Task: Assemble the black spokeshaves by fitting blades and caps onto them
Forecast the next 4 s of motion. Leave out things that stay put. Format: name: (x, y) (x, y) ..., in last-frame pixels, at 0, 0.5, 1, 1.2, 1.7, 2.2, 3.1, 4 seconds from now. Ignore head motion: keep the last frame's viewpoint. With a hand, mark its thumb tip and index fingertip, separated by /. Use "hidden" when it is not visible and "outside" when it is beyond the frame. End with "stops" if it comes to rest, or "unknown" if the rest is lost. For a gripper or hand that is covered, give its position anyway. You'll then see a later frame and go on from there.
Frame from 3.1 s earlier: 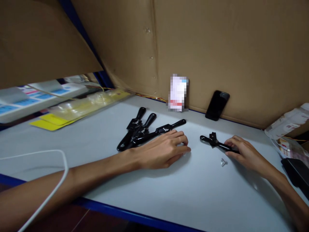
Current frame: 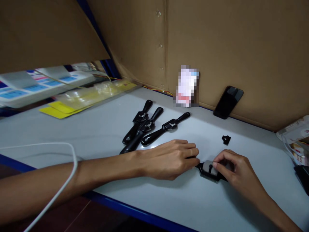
small black cap: (226, 140) (226, 140) (226, 139) (229, 146) (210, 171) stops
silver thumb screw: (233, 171) (233, 171) (233, 171) (233, 171) (232, 171) (232, 171) (212, 166) (213, 167)
right hand: (215, 163)/(216, 168) (233, 151)/(232, 156) (228, 142)/(223, 133) (227, 147)/(226, 146) (211, 165)/(213, 174) (234, 172)/(231, 171) (212, 163)/(213, 169) (216, 164)/(212, 166)

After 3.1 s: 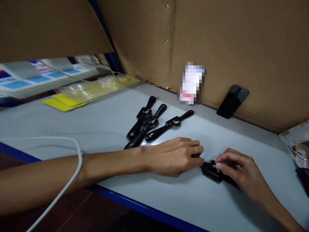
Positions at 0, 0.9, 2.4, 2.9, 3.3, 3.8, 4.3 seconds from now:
left hand: (192, 159)/(197, 165) (193, 164)/(197, 168) (194, 165)/(196, 168) (194, 165)/(201, 166) (193, 166)/(207, 159) (193, 166)/(200, 164) (194, 166)/(198, 165)
right hand: (215, 162)/(215, 168) (219, 163)/(216, 165) (217, 167)/(219, 180) (228, 165)/(226, 172) (216, 179)/(214, 166) (221, 177)/(216, 166) (222, 173)/(207, 166)

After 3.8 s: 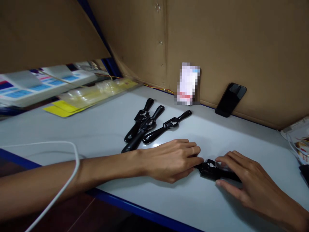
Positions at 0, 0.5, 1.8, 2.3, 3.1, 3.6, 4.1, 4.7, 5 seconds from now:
black spokeshave: (171, 123) (171, 123) (171, 123) (171, 123) (194, 139) (202, 148) (202, 147) (195, 155) (186, 154)
black spokeshave: (210, 171) (207, 170) (206, 174) (210, 174) (205, 164) (206, 165) (208, 165) (205, 167) (201, 168)
black spokeshave: (141, 116) (141, 116) (141, 116) (141, 116) (141, 116) (141, 116) (149, 117) (203, 133) (210, 138)
black spokeshave: (149, 125) (149, 125) (149, 125) (149, 125) (149, 125) (149, 125) (151, 127) (189, 142) (185, 137)
left hand: (192, 167)/(199, 164) (193, 167)/(197, 165) (195, 169)/(198, 166) (195, 166)/(200, 161) (195, 139)/(198, 129) (199, 153)/(207, 133) (160, 121)/(158, 119) (197, 129)/(202, 124) (207, 169)/(210, 140)
right hand: (221, 177)/(215, 166) (221, 173)/(206, 166) (213, 167)/(220, 174) (215, 161)/(222, 166) (218, 167)/(213, 164) (219, 167)/(215, 151) (222, 163)/(213, 152) (217, 165)/(205, 158) (223, 151)/(216, 141)

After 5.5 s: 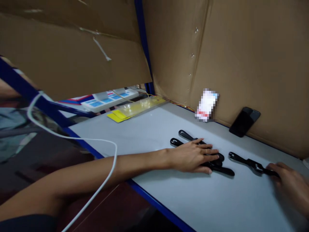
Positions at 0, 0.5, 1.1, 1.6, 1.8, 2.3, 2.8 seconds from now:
black spokeshave: (196, 151) (174, 125) stops
black spokeshave: (212, 167) (189, 129) (183, 130) stops
black spokeshave: (255, 166) (244, 170) (223, 176) (225, 171) (225, 172) (220, 177) (220, 175)
black spokeshave: (199, 142) (176, 118) (179, 120) stops
left hand: (211, 173)/(219, 158) (191, 132)/(199, 127) (211, 188)/(226, 168) (213, 175)/(222, 161) (211, 179)/(217, 167) (208, 172)/(214, 172) (207, 173)/(214, 172)

